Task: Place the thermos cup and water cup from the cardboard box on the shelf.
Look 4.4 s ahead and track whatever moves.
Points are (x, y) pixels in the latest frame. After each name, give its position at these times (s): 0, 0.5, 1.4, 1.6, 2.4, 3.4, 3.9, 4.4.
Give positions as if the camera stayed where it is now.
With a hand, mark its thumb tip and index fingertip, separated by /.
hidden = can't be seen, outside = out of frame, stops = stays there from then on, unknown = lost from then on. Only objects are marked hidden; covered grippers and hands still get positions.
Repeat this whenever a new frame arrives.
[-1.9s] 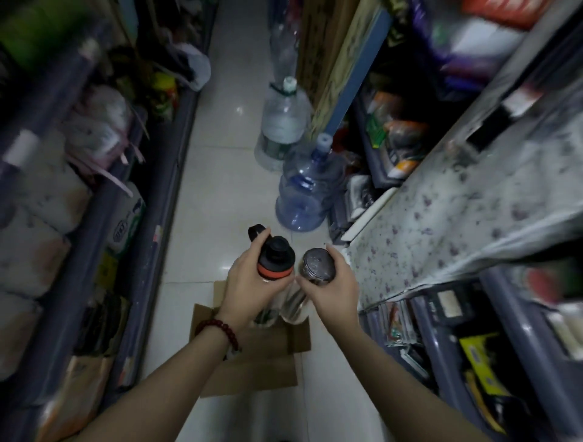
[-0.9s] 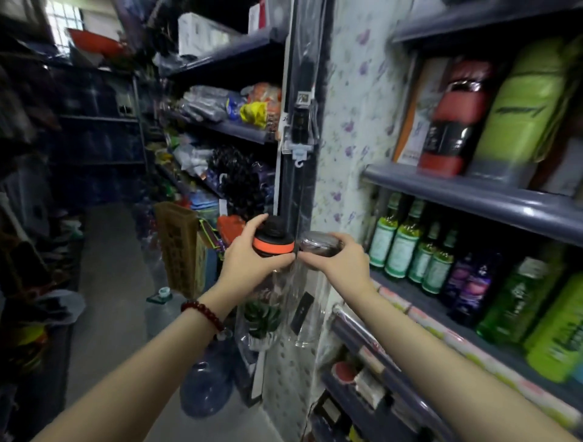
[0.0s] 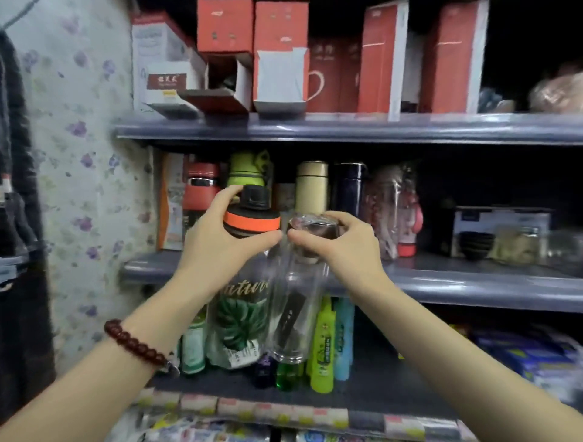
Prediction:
clear leaf-print bottle with black and orange lid: (243, 283) (396, 212) (451, 211) (443, 213) (419, 220) (440, 221) stops
clear glass bottle with silver lid: (300, 290) (444, 238) (495, 221) (485, 221) (465, 223) (489, 222) stops
left hand: (283, 239)/(254, 188) (459, 187)/(432, 122) (492, 199)/(463, 152) (484, 194)/(459, 151) (439, 176)/(403, 163) (466, 234)/(416, 202) (459, 256)/(413, 203) (462, 258)/(415, 203)
right hand: (287, 233)/(310, 217) (458, 191)/(489, 172) (498, 182)/(535, 162) (490, 173)/(529, 157) (456, 195)/(481, 181) (473, 234)/(489, 221) (470, 241)/(492, 223) (480, 249)/(489, 225)

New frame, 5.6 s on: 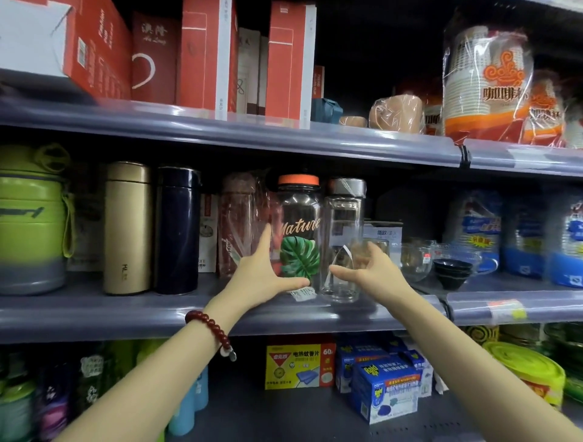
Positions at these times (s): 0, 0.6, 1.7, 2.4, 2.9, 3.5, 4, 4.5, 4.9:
gold thermos: (128, 228) (128, 228) (132, 229) (171, 230) (180, 230) stops
dark navy thermos: (178, 230) (178, 230) (185, 231) (220, 231) (229, 229) stops
lime green sport bottle: (32, 221) (32, 221) (32, 221) (32, 221) (32, 221) (32, 221) (43, 220) (43, 222) (49, 222)
left hand: (314, 279)/(268, 220) (110, 224)/(94, 208) (134, 253)/(132, 234) (173, 250)/(164, 228) (180, 253)/(166, 230) outside outside outside outside
right hand: (328, 264)/(359, 241) (170, 244)/(216, 223) (163, 261)/(200, 235) (191, 262)/(232, 237) (204, 264)/(241, 242) (46, 257)/(91, 208) outside/(65, 228) outside/(53, 230) outside/(54, 233)

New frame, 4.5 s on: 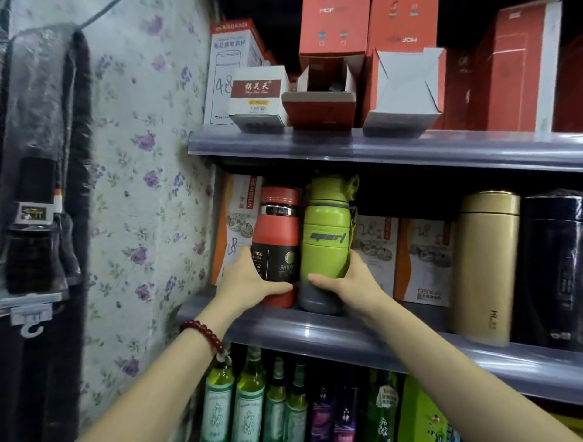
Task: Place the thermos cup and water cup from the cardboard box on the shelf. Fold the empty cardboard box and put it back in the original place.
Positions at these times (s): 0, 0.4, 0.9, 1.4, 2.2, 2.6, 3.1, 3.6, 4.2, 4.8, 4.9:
red thermos with black label: (275, 247) (277, 248) (296, 248) (340, 252) (344, 252) (338, 250) (330, 254) (330, 254) hidden hidden hidden
lime green sport bottle: (326, 245) (328, 245) (349, 246) (399, 250) (408, 252) (415, 254) (445, 255) hidden hidden hidden hidden
left hand: (293, 284)/(263, 254) (295, 280)/(273, 250) (309, 292)/(295, 257) (355, 299)/(338, 260) (359, 304)/(343, 264) (355, 297)/(326, 264) (305, 360)/(276, 328) unknown
right hand: (302, 279)/(329, 253) (307, 282)/(328, 255) (328, 291)/(351, 252) (372, 298)/(400, 254) (382, 295)/(415, 259) (410, 302)/(424, 295) (399, 350)/(388, 322) outside unknown

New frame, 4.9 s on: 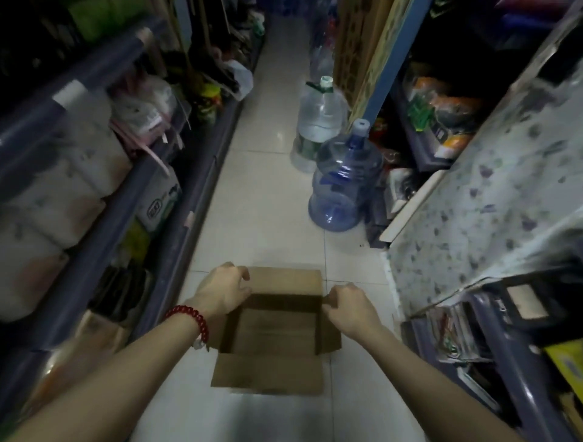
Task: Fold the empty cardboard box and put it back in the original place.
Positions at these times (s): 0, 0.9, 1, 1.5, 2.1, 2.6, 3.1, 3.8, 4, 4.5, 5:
brown cardboard box: (273, 330) (272, 338) (272, 340) (278, 339) (278, 327) (279, 332) (271, 345) (272, 351) (272, 354) (268, 362) (266, 356)
left hand: (253, 285)/(249, 274) (233, 305)/(221, 292) (247, 305)/(239, 291) (261, 314)/(252, 302) (255, 305)/(255, 300) (256, 311)/(253, 299) (249, 311)/(249, 283) (248, 323)/(249, 307) (251, 328)/(248, 309) (247, 335)/(243, 317) (251, 326)/(243, 320)
right hand: (323, 301)/(329, 302) (319, 310)/(325, 291) (323, 312)/(331, 293) (291, 311)/(299, 293) (298, 309)/(317, 270) (298, 313)/(322, 279) (302, 320)/(320, 292) (298, 343)/(308, 322) (294, 350)/(305, 328) (280, 402)/(282, 353) (281, 354)/(289, 312)

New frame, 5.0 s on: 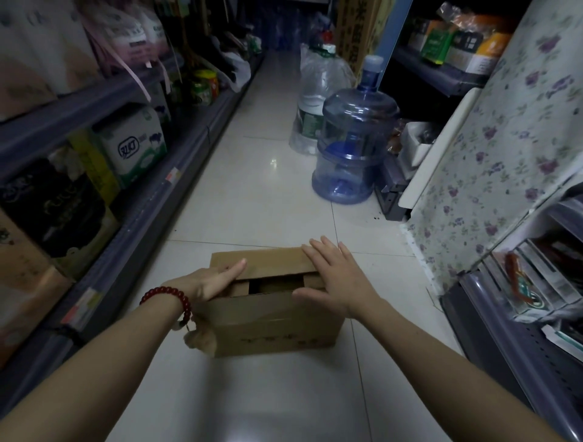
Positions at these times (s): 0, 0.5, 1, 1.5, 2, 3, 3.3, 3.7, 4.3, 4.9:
brown cardboard box: (271, 296) (271, 295) (279, 287) (290, 32) hidden outside outside outside (256, 48) (259, 115)
left hand: (248, 256)/(236, 269) (241, 293)/(234, 278) (241, 274)/(239, 257) outside/(200, 2) unknown
right hand: (294, 288)/(302, 242) (294, 281)/(310, 258) (310, 279)/(325, 255) (366, 16)/(384, 26) unknown

